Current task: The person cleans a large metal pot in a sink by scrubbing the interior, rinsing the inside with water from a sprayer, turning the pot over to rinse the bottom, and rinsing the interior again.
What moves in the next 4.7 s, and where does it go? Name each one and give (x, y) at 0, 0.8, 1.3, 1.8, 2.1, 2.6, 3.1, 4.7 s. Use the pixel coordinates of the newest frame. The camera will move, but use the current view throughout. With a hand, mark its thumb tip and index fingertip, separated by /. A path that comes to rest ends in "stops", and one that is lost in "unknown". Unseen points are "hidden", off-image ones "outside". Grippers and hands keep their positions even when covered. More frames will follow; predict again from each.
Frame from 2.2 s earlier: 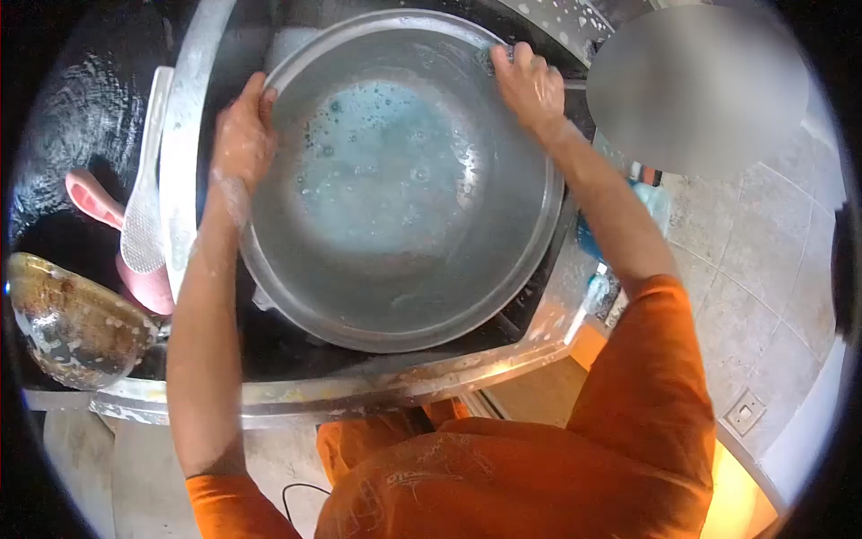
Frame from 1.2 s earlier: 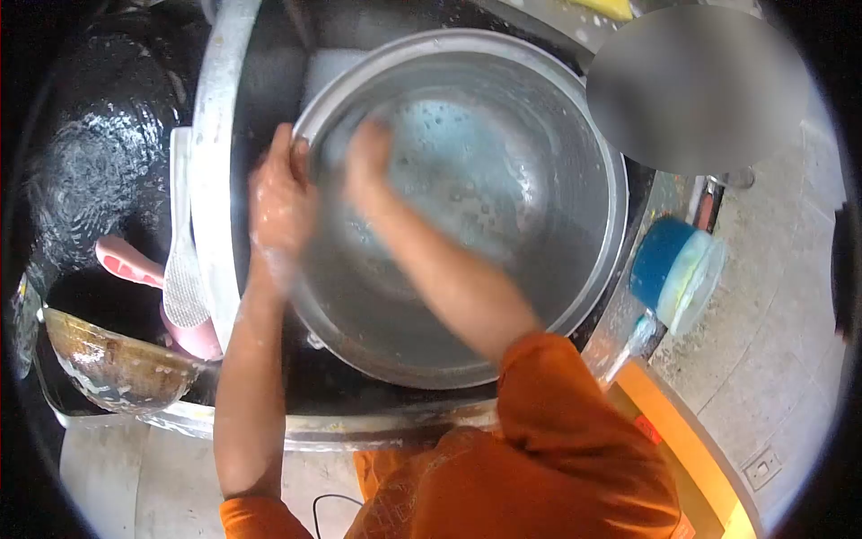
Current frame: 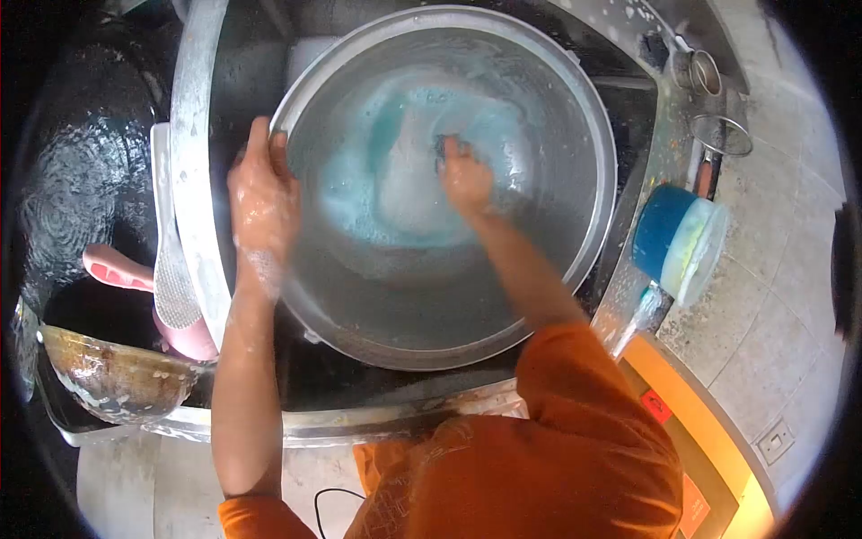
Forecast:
large metal pot: (442, 187) (442, 185) (437, 192) (439, 190) (444, 187) (446, 192) (445, 191) (426, 198)
steel wool scrubber: (446, 151) (369, 95) (414, 81) (400, 106) (418, 197) (405, 276) (517, 235) (477, 112)
left hand: (275, 131)/(270, 124) (278, 135)/(274, 132) (276, 140)/(267, 127) (274, 145)/(269, 137) (275, 143)/(266, 133) (277, 139)/(269, 126) (270, 143)/(261, 118) (278, 172)/(274, 148)
right hand: (461, 135)/(468, 118) (379, 119)/(385, 107) (410, 95)/(412, 93) (394, 121)/(393, 116) (428, 197)/(436, 184) (407, 284)/(404, 259) (502, 245)/(498, 221) (464, 126)/(476, 114)

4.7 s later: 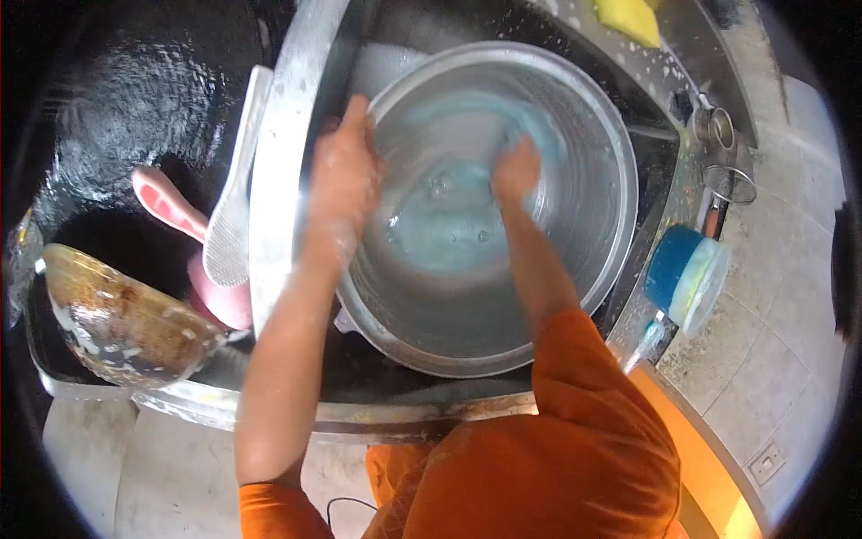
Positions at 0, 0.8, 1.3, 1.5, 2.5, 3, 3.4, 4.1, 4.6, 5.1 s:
white sprayer head on flexible metal hose: hidden hidden hidden hidden (588, 250) (599, 215) stops
steel wool scrubber: (516, 143) (425, 296) hidden hidden (708, 293) stops
left hand: (365, 153)/(368, 128) (407, 335)/(398, 316) (336, 218)/(355, 167) (369, 285)/(362, 232) (817, 268)/(762, 225) (587, 50)/(576, 44) (560, 45)/(547, 47) (489, 140)/(491, 125) (496, 144)/(504, 160) (439, 90)/(461, 71)
right hand: (508, 154)/(519, 144) (451, 315)/(448, 300) (572, 82)/(577, 74) (608, 135)/(610, 112) (583, 282)/(566, 265) (580, 66)/(529, 55) (466, 45)/(460, 55) (439, 220)/(463, 148) (426, 258)/(467, 150) (463, 46)/(427, 26)

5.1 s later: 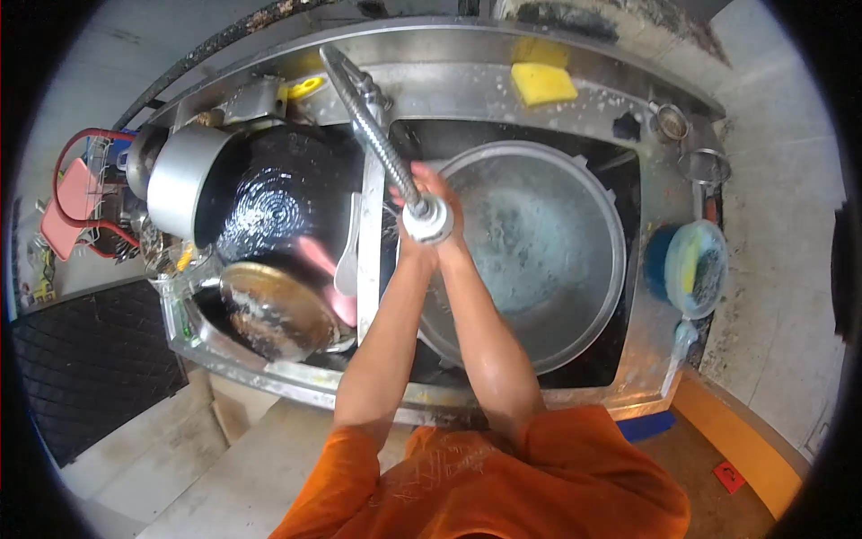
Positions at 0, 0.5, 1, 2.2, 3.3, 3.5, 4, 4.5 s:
white sprayer head on flexible metal hose: (427, 218) (427, 218) (390, 240) (456, 265) (555, 155) (528, 138) (474, 165) (460, 195)
left hand: (423, 195)/(428, 185) (460, 207)/(462, 198) (410, 264)/(403, 249) (527, 371)/(512, 359) (589, 182)/(585, 178) (609, 210)/(607, 206) (432, 182)/(428, 183) (412, 241)/(405, 207)
right hand: (429, 172)/(420, 162) (458, 194)/(459, 194) (378, 245)/(387, 230) (446, 237)/(449, 218) (531, 149)/(548, 144) (519, 128)/(526, 112) (479, 156)/(483, 147) (495, 265)/(495, 248)

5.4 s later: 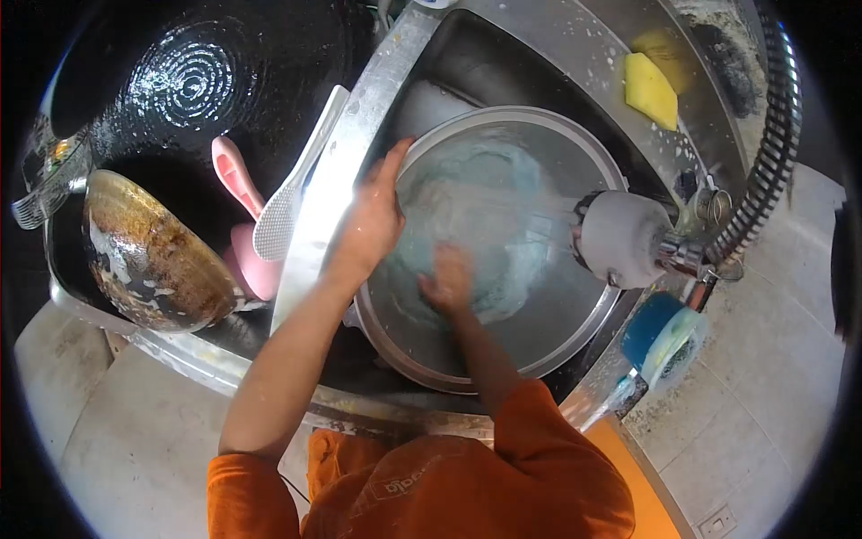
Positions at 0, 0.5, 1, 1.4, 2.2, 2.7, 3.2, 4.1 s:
large metal pot: (492, 248) (491, 247) (486, 248) (493, 247) (630, 335) (682, 422) (614, 397) (515, 368)
left hand: (389, 203)/(405, 145) (391, 196)/(400, 144) (390, 202)/(400, 144) (382, 337)/(351, 307) (457, 307)/(446, 293) (541, 354)/(551, 339) (422, 307)/(414, 313) (249, 442)/(255, 321)
right hand: (441, 258)/(457, 233) (478, 234)/(500, 220) (433, 201)/(444, 183) (572, 244)/(585, 222) unknown

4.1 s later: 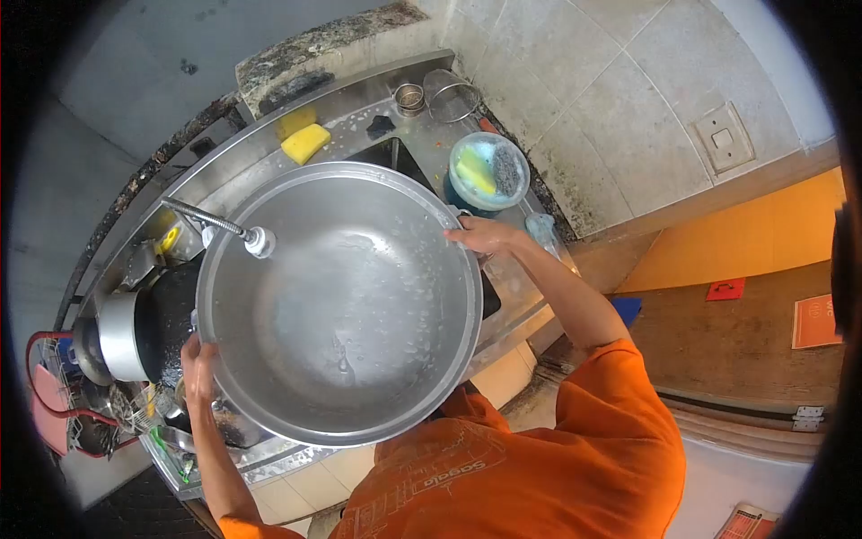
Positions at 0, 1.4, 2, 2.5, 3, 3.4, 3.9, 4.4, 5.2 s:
large metal pot: (339, 303) (360, 273) stops
white sprayer head on flexible metal hose: (259, 243) (259, 243) (259, 243) (259, 243) (230, 321) (230, 320) (232, 312) (243, 268) (300, 179)
left hand: (209, 342)/(211, 331) (272, 314)/(259, 319) (295, 223)/(293, 218) (254, 280)/(249, 276) (255, 329)/(250, 317) (266, 326)/(256, 321) (252, 316)/(246, 315) (254, 286)/(247, 278) (412, 172)/(407, 170)
right hand: (447, 233)/(451, 235) (438, 224)/(457, 224) (257, 256)/(260, 247) (249, 226)/(259, 221) (204, 319)/(216, 305) (207, 321)/(215, 306) (212, 317)/(221, 307) (221, 264)/(234, 255) (265, 171)/(269, 166)

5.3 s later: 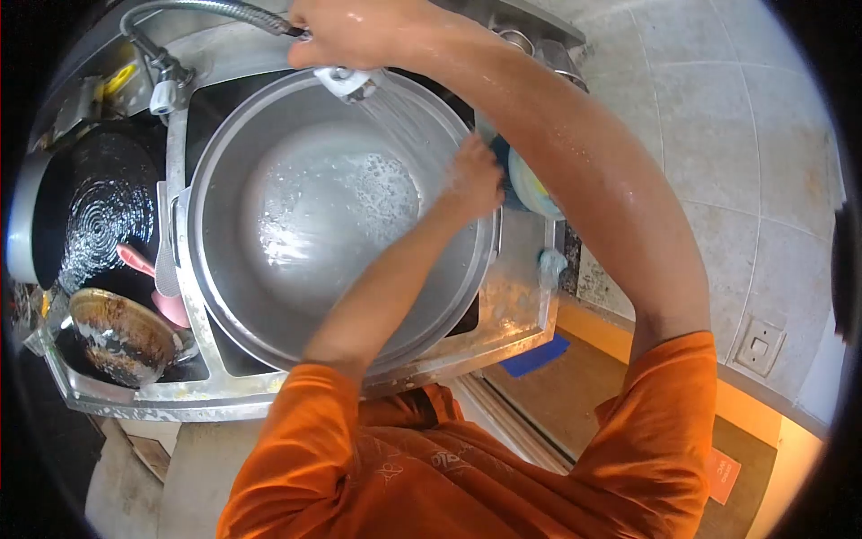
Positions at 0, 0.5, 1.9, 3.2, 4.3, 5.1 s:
large metal pot: (342, 224) (342, 224) (342, 224) (306, 221) stops
white sprayer head on flexible metal hose: (346, 80) (331, 116) (234, 217) (244, 136) stops
left hand: (498, 183)/(488, 176) (489, 275)/(496, 247) (448, 318)/(422, 285) (191, 249)/(177, 212) stops
right hand: (307, 38)/(314, 31) (294, 82)/(302, 66) (182, 219)/(209, 196) (272, 253)/(266, 226) (286, 280)/(281, 271) (254, 271)/(251, 256)

